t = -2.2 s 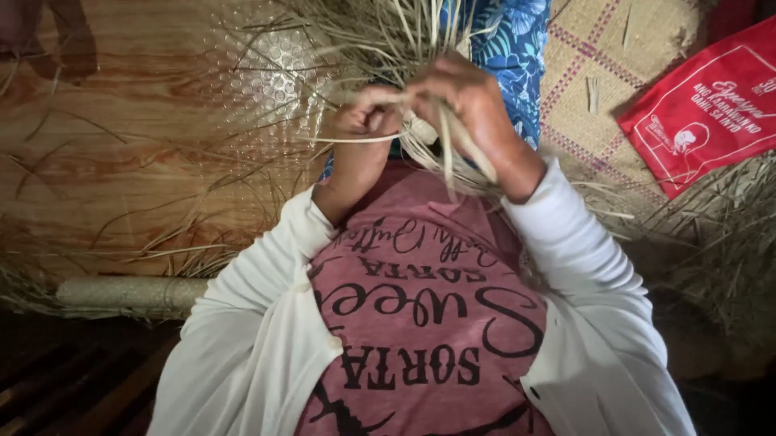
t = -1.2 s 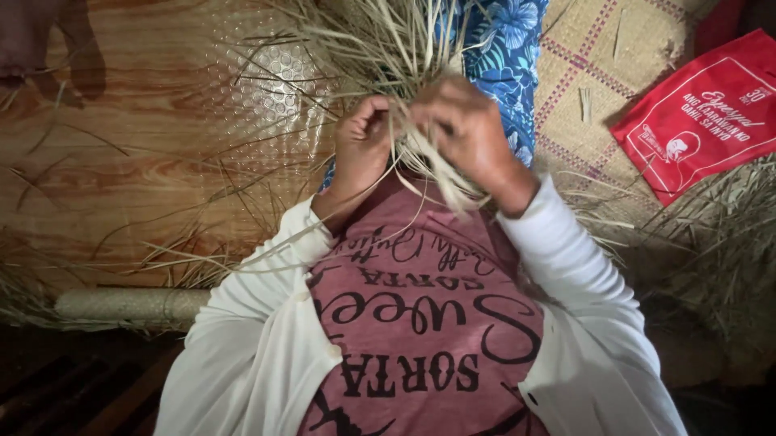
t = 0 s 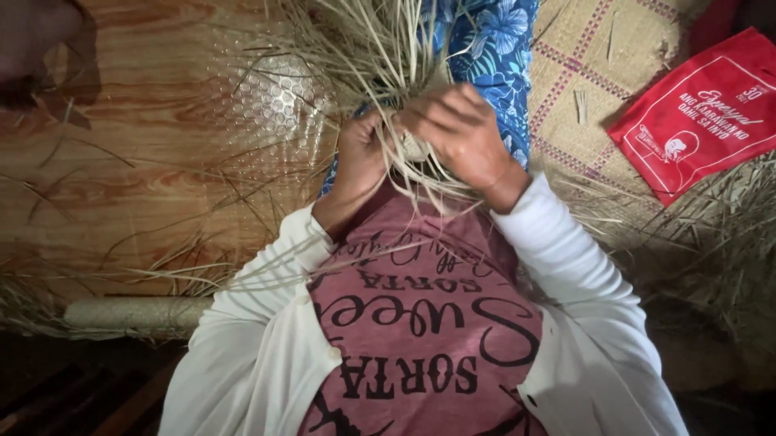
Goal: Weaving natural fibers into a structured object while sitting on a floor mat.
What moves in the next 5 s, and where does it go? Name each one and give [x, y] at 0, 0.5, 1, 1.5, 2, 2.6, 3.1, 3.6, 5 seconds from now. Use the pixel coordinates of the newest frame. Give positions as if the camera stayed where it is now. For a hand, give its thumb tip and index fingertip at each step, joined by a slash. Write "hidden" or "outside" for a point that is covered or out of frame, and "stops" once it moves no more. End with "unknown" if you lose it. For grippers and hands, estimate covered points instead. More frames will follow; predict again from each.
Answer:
partly woven straw piece with loose strands: [416, 131] [415, 134] [415, 134] [416, 134] [422, 121] [417, 116] [416, 114] [426, 110] [404, 103]
left hand: [400, 122]/[401, 130] [401, 127]/[398, 119] [405, 129]/[399, 126] [409, 134]/[399, 129] [405, 124]/[404, 120] [300, 42]/[310, 27] [177, 45]/[225, 59] [400, 112]/[392, 147] [388, 104]/[385, 99]
right hand: [406, 120]/[403, 119] [408, 117]/[405, 108] [403, 98]/[395, 93] [397, 120]/[402, 119] [392, 154]/[377, 128] [538, 213]/[517, 203] [663, 230]/[698, 245] [730, 129]/[752, 85] [280, 169]/[278, 193]

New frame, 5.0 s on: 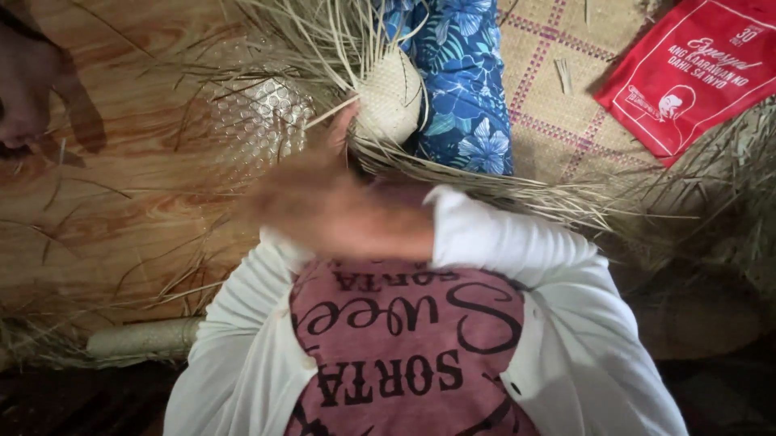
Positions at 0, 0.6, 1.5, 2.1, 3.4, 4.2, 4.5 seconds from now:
partly woven straw piece with loose strands: [389, 99] [396, 114] [397, 119] [395, 117] [389, 111] [392, 115] [395, 114]
left hand: [369, 103]/[366, 99] [383, 120]/[371, 116] [390, 119]/[382, 103] [384, 103]/[376, 99] [377, 105]/[369, 91] [386, 106]/[378, 87] [387, 107]/[378, 99]
right hand: [253, 183]/[255, 207] [395, 114]/[387, 114] [370, 102]/[377, 82] [346, 86]/[337, 76] [400, 70]/[381, 62] [360, 73]/[341, 77] [360, 75]/[337, 80]

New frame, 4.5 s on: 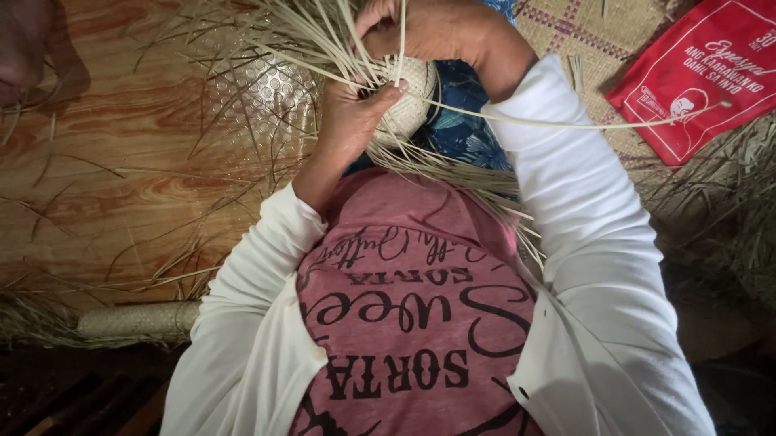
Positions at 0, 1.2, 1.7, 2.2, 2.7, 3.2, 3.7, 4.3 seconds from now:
partly woven straw piece with loose strands: [406, 97] [405, 98] [401, 97] [408, 91] [410, 103] [405, 108] [401, 114] [399, 116]
left hand: [400, 89]/[391, 80] [402, 86]/[385, 91] [400, 88]/[384, 97] [372, 109]/[368, 90] [365, 105]/[361, 111] [378, 114]/[380, 130] [368, 120]/[373, 132] [370, 122]/[376, 122]
right hand: [373, 53]/[347, 57] [336, 37]/[331, 37] [321, 22]/[312, 25] [469, 2]/outside [465, 129]/[463, 120] [400, 169]/[410, 121] [369, 118]/[371, 109] [368, 116]/[361, 105]

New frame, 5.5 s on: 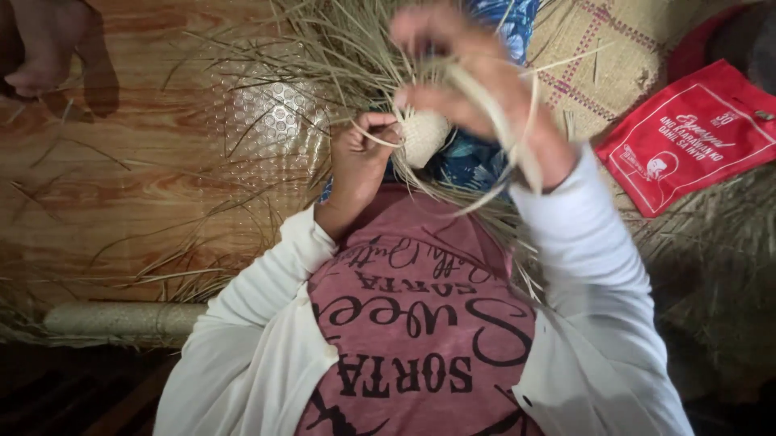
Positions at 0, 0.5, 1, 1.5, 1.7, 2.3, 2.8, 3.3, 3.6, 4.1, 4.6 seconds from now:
left hand: [400, 136]/[397, 124] [406, 147]/[401, 132] [407, 150]/[401, 136] [399, 137]/[396, 131] [394, 136]/[386, 122] [386, 130]/[384, 129] [390, 130]/[386, 117] [376, 127]/[382, 128] [403, 139]/[395, 123] [381, 131]/[386, 114] [398, 121]/[394, 137]
right hand: [395, 106]/[397, 54] [400, 134]/[403, 121] [391, 128]/[394, 123] [414, 65]/[410, 31] [404, 121]/[399, 106] [402, 146]/[394, 143] [389, 107]/[392, 90] [401, 131]/[396, 127] [383, 92]/[379, 100] [405, 113]/[398, 101] [409, 146]/[402, 147]

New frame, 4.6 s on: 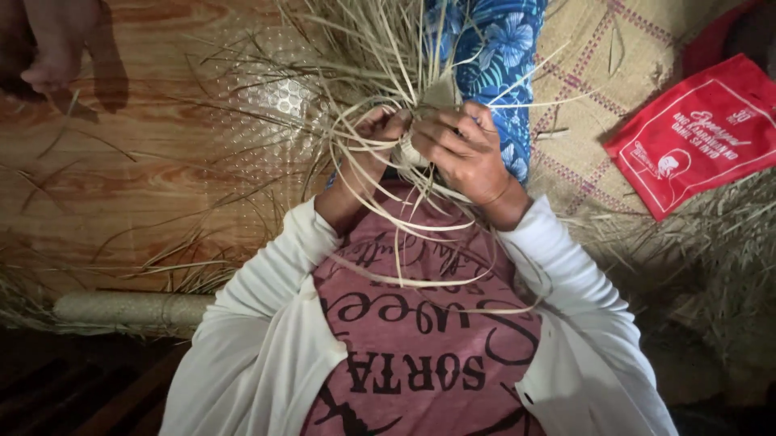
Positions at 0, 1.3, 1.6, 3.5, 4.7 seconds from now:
left hand: [405, 114]/[401, 130] [355, 155]/[366, 140] [396, 151]/[378, 117] [292, 94]/[305, 87] [382, 140]/[393, 112]
right hand: [417, 140]/[410, 140] [405, 102]/[402, 92] [394, 70]/[386, 53] [731, 162]/outside [426, 174]/[420, 173]

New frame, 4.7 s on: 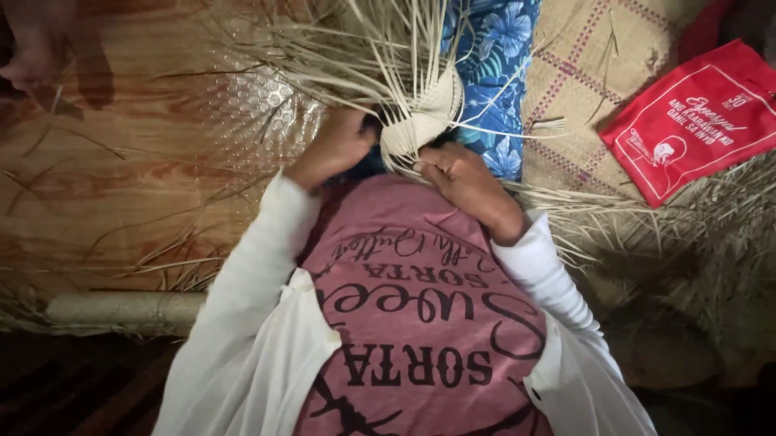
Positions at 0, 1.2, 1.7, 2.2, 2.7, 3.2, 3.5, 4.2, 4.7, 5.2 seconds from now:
left hand: [376, 133]/[387, 104] [415, 121]/[408, 100] [415, 108]/[405, 85] [382, 106]/[388, 81] [386, 131]/[372, 117] [379, 120]/[384, 114] [379, 125]/[387, 127] [382, 132]/[382, 132] [388, 134]/[391, 119] [386, 130]/[399, 123]
right hand: [421, 168]/[415, 167] [411, 118]/[408, 99] [410, 121]/[398, 113] [334, 194]/[299, 192] [455, 144]/[472, 139] [425, 146]/[428, 125] [415, 144]/[404, 131] [386, 118]/[381, 107] [387, 111]/[380, 103] [387, 116]/[380, 113]

